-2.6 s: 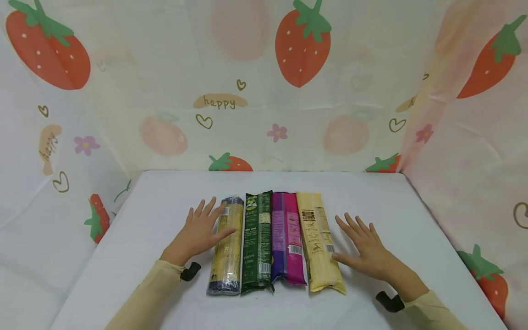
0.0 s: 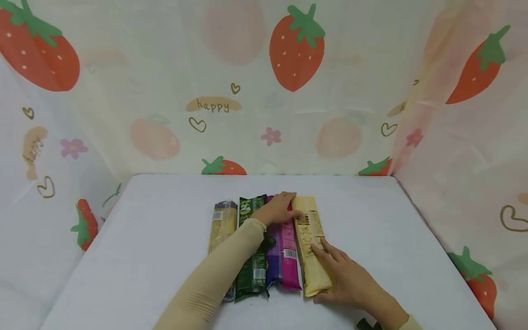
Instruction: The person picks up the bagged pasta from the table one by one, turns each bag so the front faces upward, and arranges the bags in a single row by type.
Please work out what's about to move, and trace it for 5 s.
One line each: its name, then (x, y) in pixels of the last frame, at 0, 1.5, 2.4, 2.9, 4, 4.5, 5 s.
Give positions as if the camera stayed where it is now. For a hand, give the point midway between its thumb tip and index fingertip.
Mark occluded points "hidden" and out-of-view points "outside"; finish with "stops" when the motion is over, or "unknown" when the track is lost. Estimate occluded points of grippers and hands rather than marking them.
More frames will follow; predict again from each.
yellow pasta bag: (313, 244) (312, 245) (309, 237) (309, 235) (304, 231) (307, 230) (314, 227)
left hand: (295, 200) (286, 202) (285, 194) (284, 193) (272, 191) (282, 192) (294, 196)
right hand: (305, 263) (313, 262) (311, 253) (313, 247) (317, 244) (313, 247) (317, 242)

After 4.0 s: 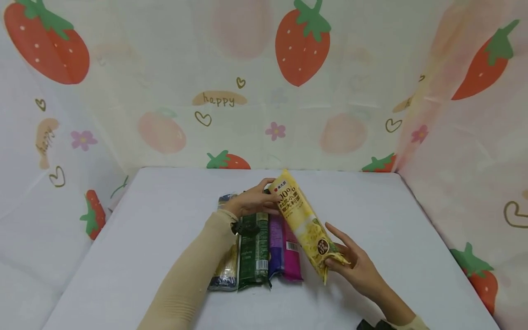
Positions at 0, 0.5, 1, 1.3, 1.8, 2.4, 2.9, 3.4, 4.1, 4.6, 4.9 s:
yellow pasta bag: (307, 225) (310, 224) (316, 221) (323, 218) (327, 216) (330, 214) stops
left hand: (276, 186) (285, 187) (298, 191) (305, 191) (309, 195) (312, 198) (312, 200) (293, 194) (274, 193) stops
right hand: (319, 237) (315, 241) (320, 236) (325, 232) (328, 228) (331, 225) (335, 229) (333, 229) (292, 244) (277, 254) (272, 253)

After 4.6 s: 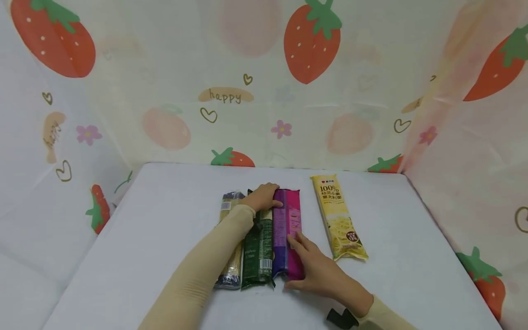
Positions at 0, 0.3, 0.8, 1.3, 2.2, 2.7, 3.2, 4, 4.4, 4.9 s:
purple and pink pasta bag: (288, 234) (288, 234) (288, 234) (290, 233) (296, 230) (298, 225) (302, 221) (300, 220) (295, 222) (293, 223)
left hand: (277, 193) (277, 194) (278, 194) (279, 195) (284, 181) (280, 184) (281, 183) (275, 184) stops
right hand: (281, 253) (276, 252) (282, 248) (287, 248) (295, 247) (300, 240) (306, 233) (307, 229) (305, 234) (301, 241)

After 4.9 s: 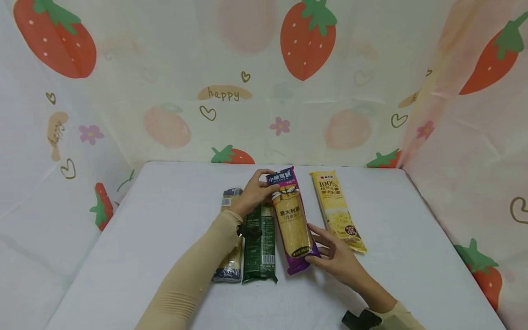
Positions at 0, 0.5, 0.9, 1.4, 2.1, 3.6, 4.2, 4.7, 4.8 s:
left hand: (274, 178) (282, 182) (284, 181) (284, 182) (283, 182) (258, 184) (259, 191) stops
right hand: (300, 235) (301, 232) (302, 227) (301, 225) (302, 224) (271, 234) (257, 246) (253, 249) (252, 250)

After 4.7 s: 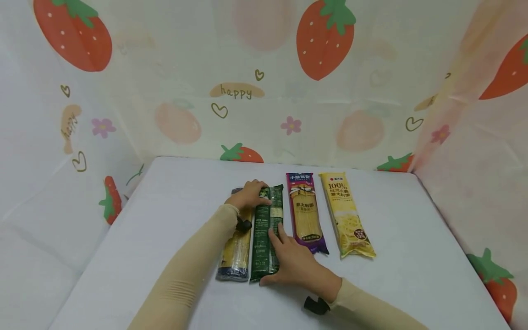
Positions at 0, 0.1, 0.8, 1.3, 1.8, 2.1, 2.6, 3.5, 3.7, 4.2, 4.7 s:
green pasta bag: (267, 232) (267, 232) (270, 232) (273, 231) (275, 229) (277, 225) (283, 219) (284, 213) (281, 214) (280, 215) (275, 215)
left hand: (267, 192) (267, 192) (268, 193) (267, 189) (267, 180) (263, 178) (265, 180) (263, 176) stops
right hand: (261, 249) (259, 250) (263, 251) (267, 248) (274, 244) (279, 240) (286, 229) (289, 222) (289, 226) (291, 228) (284, 230)

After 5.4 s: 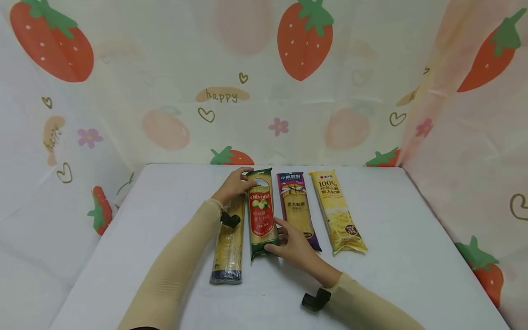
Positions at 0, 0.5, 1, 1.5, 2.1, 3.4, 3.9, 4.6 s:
left hand: (253, 175) (251, 178) (252, 179) (252, 179) (249, 181) (236, 196) (235, 196) (226, 195)
right hand: (265, 227) (262, 227) (262, 228) (261, 228) (257, 231) (229, 254) stops

